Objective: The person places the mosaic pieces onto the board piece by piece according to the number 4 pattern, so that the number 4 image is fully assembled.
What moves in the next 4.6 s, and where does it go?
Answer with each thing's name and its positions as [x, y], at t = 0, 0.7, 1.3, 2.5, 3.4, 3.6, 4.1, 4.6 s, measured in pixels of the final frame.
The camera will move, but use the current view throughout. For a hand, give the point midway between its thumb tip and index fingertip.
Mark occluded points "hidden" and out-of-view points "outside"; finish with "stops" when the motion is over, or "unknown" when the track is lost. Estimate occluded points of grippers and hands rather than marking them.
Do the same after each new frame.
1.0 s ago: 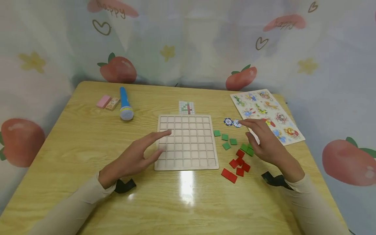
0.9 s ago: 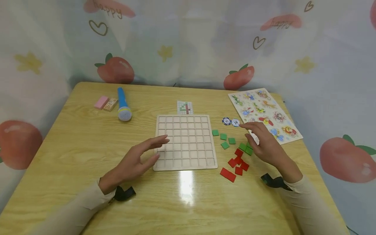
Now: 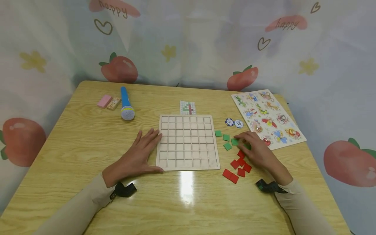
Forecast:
green square tile: [234, 142] [234, 141] [215, 129] [192, 120] stops
right hand: [238, 143] [238, 142] [219, 132] [194, 121] [233, 128] [235, 133] [230, 137] [229, 138]

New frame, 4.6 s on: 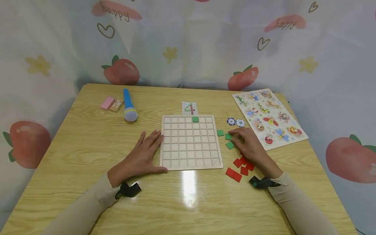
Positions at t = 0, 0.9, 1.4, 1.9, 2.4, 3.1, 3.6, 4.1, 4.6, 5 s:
green square tile: [229, 136] [218, 127] [197, 126] [190, 126] stops
right hand: [232, 137] [221, 128] [199, 125] [192, 127] [189, 127] [204, 132] [213, 133] [237, 143] [250, 141] [246, 146]

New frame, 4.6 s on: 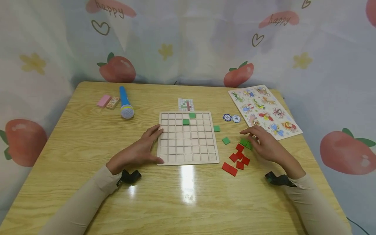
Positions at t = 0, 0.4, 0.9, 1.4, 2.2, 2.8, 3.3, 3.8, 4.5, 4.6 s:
lime green square tile: [244, 142] [244, 142] [244, 142] [244, 142] [244, 142] [244, 142] [243, 142] [243, 142] [209, 130] [200, 129]
right hand: [246, 137] [241, 141] [232, 139] [229, 138] [233, 140] [243, 140] [246, 142] [245, 141] [211, 132] [202, 130]

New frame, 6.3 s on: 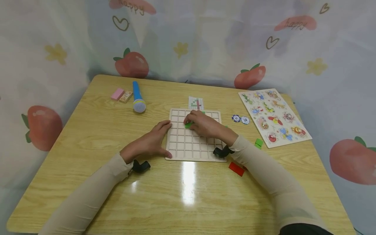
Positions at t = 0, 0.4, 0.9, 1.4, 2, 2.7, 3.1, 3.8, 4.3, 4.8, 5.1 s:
right hand: [188, 126] [228, 122] [259, 137] [239, 140] [238, 141] [236, 141] [236, 141] [246, 137] [263, 141] [261, 141] [256, 137]

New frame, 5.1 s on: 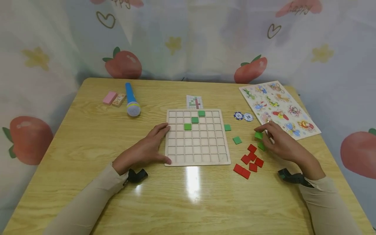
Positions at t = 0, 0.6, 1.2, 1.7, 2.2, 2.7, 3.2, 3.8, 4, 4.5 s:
lime green square tile: [258, 136] [211, 129] [183, 133] [179, 134] stops
right hand: [260, 136] [213, 130] [183, 133] [180, 135] [181, 134] [188, 128] [244, 131] [231, 127] stops

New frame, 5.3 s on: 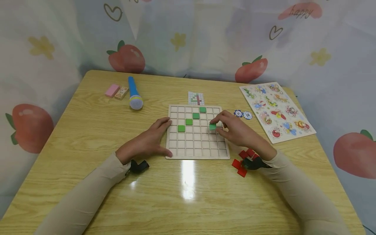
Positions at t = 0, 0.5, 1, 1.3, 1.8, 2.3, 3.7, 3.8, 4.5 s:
green square tile: [212, 127] [191, 134] [181, 137] stops
green square tile: [237, 137] [237, 137] [237, 137] [237, 137] [237, 137] [237, 137] [234, 134] [233, 133] [198, 136]
right hand: [215, 128] [193, 136] [182, 140] [182, 138] [194, 132] [247, 132] [239, 135] [237, 134] [201, 138]

